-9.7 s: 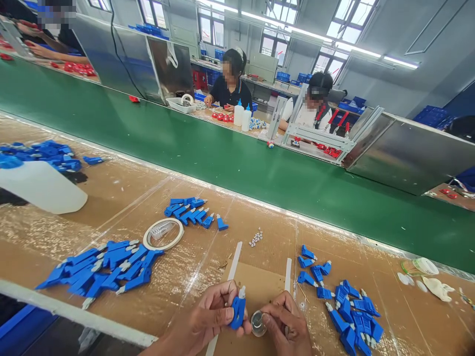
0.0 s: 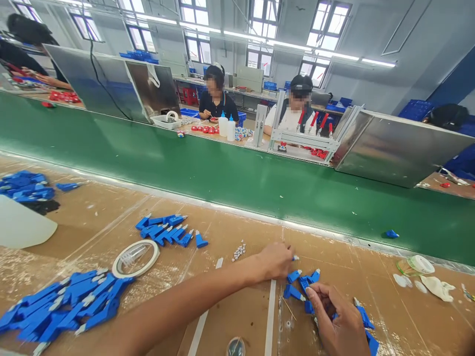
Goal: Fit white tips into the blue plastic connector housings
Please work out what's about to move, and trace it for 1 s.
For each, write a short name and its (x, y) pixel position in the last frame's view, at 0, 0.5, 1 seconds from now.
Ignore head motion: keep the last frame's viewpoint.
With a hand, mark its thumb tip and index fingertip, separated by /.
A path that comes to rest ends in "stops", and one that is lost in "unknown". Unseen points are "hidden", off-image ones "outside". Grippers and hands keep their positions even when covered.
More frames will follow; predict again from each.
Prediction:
blue connector housing with white tip: (292, 258) (215, 315) (208, 329)
left hand: (287, 269)/(291, 266) (219, 315)/(215, 307) (207, 328)/(214, 318)
right hand: (306, 294)/(304, 299) (238, 338)/(235, 332) unknown

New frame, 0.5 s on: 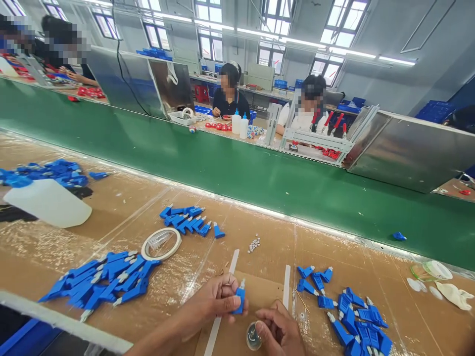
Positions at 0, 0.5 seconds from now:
blue connector housing with white tip: (239, 300) (234, 311)
left hand: (243, 300)/(236, 293) (233, 310)/(236, 303)

